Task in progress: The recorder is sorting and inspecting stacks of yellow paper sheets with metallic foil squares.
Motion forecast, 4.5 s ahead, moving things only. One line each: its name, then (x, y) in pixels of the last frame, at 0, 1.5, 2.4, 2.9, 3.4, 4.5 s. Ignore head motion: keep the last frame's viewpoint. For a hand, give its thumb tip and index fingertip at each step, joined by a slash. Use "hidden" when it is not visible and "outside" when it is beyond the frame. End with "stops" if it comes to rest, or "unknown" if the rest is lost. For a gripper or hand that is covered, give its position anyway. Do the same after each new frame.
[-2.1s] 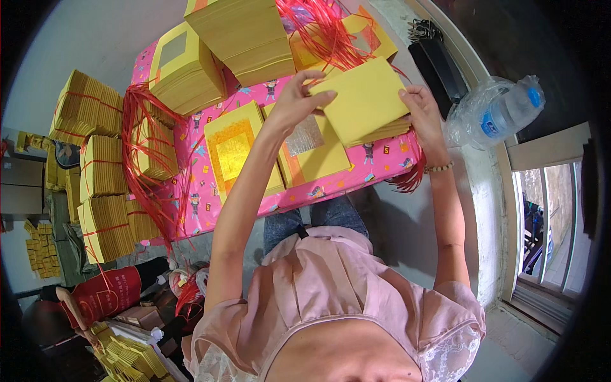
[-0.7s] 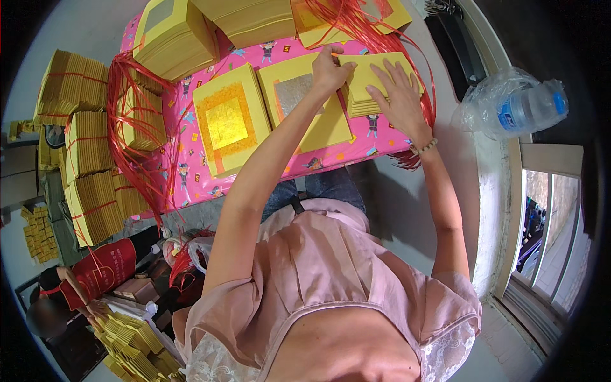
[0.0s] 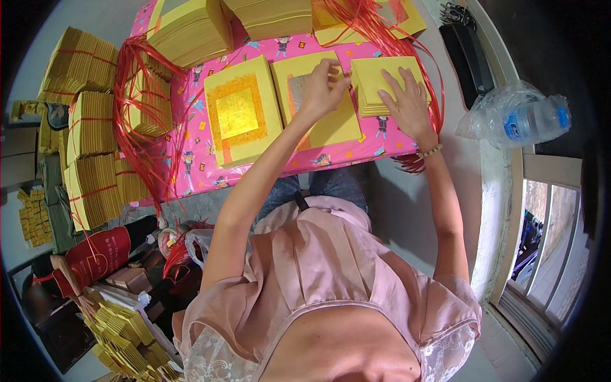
bundle of yellow joss paper: (387, 79) (394, 69) stops
bundle of yellow joss paper with silver foil: (313, 99) (314, 97) (313, 98) (313, 96) (310, 78) (305, 93)
left hand: (349, 81)/(338, 67) (303, 151)/(300, 140) (303, 151)/(300, 140) (314, 144)/(307, 127) (290, 109)/(288, 99) (295, 108)/(282, 78)
right hand: (382, 93)/(387, 71) (337, 138)/(339, 133) (337, 138)/(339, 134) (337, 133)/(340, 127) (339, 115)/(351, 92) (308, 107)/(312, 77)

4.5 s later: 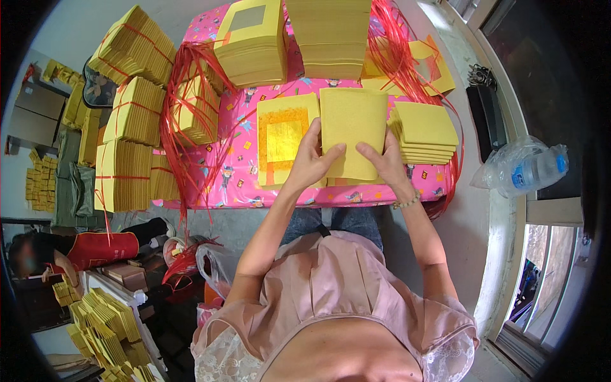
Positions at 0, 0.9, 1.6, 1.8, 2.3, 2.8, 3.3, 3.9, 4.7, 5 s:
bundle of yellow joss paper with silver foil: (352, 134) (360, 134) (367, 141) (372, 145) (365, 149) (358, 152) (365, 158) (366, 160) (359, 160) (361, 162)
left hand: (344, 145)/(336, 117) (351, 123)/(349, 114) (356, 136)/(350, 115) (356, 143)/(343, 116) (351, 142)/(351, 124) (345, 139)/(345, 125) (351, 143)/(352, 128) (353, 148)/(353, 133) (345, 146)/(347, 133) (350, 149)/(349, 134)
right hand: (355, 146)/(361, 121) (365, 132)/(362, 125) (375, 141)/(372, 131) (377, 146)/(375, 136) (382, 138)/(381, 129) (382, 126)/(383, 134) (375, 170)/(372, 169) (386, 173)/(381, 171) (373, 195)/(370, 195) (370, 197)/(366, 197)

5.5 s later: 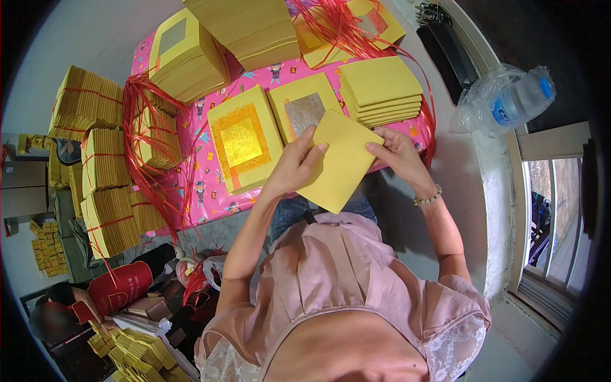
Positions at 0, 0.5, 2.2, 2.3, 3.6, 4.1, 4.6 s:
bundle of yellow joss paper with silver foil: (337, 159) (380, 69) (375, 88) (376, 89) (375, 78) stops
bundle of yellow joss paper with silver foil: (305, 113) (305, 113) (305, 113) (305, 113) (301, 124) stops
left hand: (324, 144)/(321, 134) (349, 64)/(337, 53) (348, 91)/(334, 77) (346, 94)/(332, 79) (307, 168)/(300, 164) stops
right hand: (368, 143)/(363, 138) (413, 74)/(411, 75) (383, 103)/(386, 87) (384, 103)/(386, 87) (340, 160)/(337, 150) stops

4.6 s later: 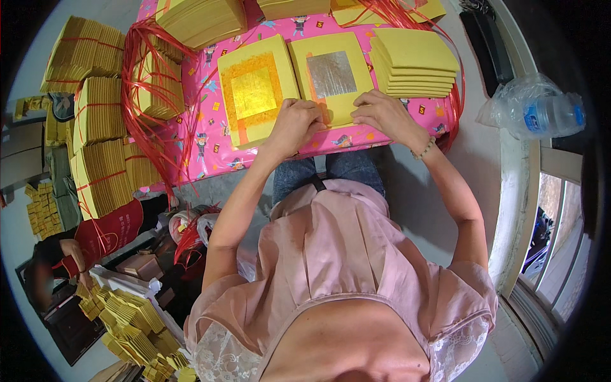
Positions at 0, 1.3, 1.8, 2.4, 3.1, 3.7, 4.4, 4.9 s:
bundle of yellow joss paper with silver foil: (331, 78) (330, 76) (343, 90) (344, 94) (351, 96) (354, 105) (345, 118) (339, 109)
left hand: (321, 128)/(317, 123) (314, 104)/(319, 94) (323, 101)/(296, 68) (330, 92)/(322, 65) (337, 97)/(316, 66) (335, 105)/(327, 77) (325, 112)/(323, 87) (325, 103)/(320, 78)
right hand: (359, 122)/(360, 117) (342, 86)/(351, 51) (348, 110)/(345, 77) (347, 99)/(350, 75) (349, 104)/(357, 76) (373, 83)/(364, 76) (366, 105)/(358, 102) (364, 123)/(357, 118)

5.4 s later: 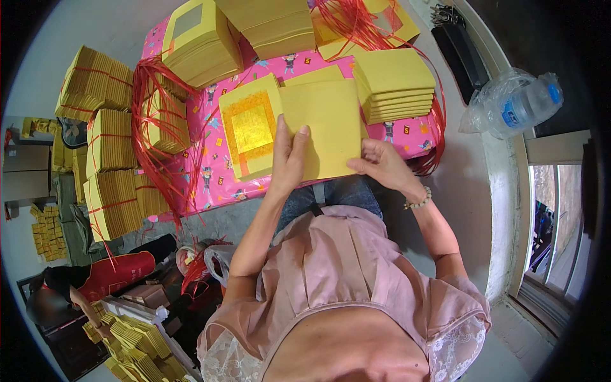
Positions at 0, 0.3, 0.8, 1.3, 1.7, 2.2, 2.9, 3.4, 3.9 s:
bundle of yellow joss paper with silver foil: (322, 129) (330, 136) (374, 85) (392, 74) (393, 78) (391, 82) (391, 82) (393, 68) (393, 68)
bundle of yellow joss paper with silver foil: (327, 114) (327, 114) (327, 114) (327, 114) (327, 114) (327, 114) (327, 114) (319, 109) (316, 104)
left hand: (306, 128)/(301, 108) (308, 130)/(306, 112) (347, 85)/(340, 71) (371, 64)/(358, 55) (371, 72)/(361, 64) (363, 71)/(351, 62) (332, 162)/(331, 143) (331, 156)/(330, 146) (322, 150)/(320, 141)
right hand: (349, 159)/(346, 159) (356, 153)/(354, 146) (408, 84)/(406, 80) (420, 77)/(420, 80) (420, 82)/(423, 81) (382, 96)/(384, 76) (386, 92)/(390, 72) (393, 109)/(392, 97) (344, 140)/(351, 123)

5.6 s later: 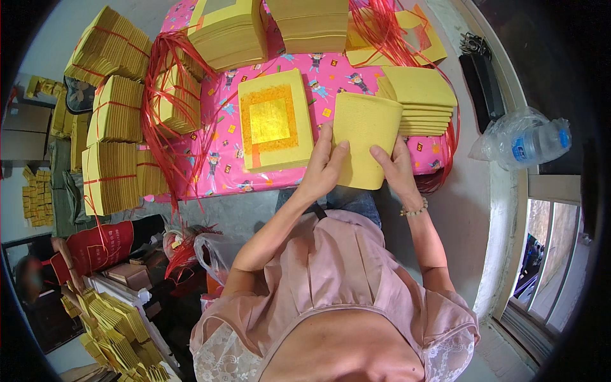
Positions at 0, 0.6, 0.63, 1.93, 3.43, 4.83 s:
bundle of yellow joss paper with silver foil: (365, 139) (363, 139) (363, 139) (354, 151) (324, 155) (349, 138)
left hand: (347, 143)/(344, 117) (351, 130)/(349, 111) (351, 129)/(349, 111) (341, 138)/(340, 123) (308, 149)/(302, 134) (336, 151)/(328, 124)
right hand: (370, 150)/(375, 123) (372, 136)/(371, 122) (372, 134)/(370, 122) (384, 125)/(378, 127) (350, 176)/(345, 179) (387, 154)/(392, 139)

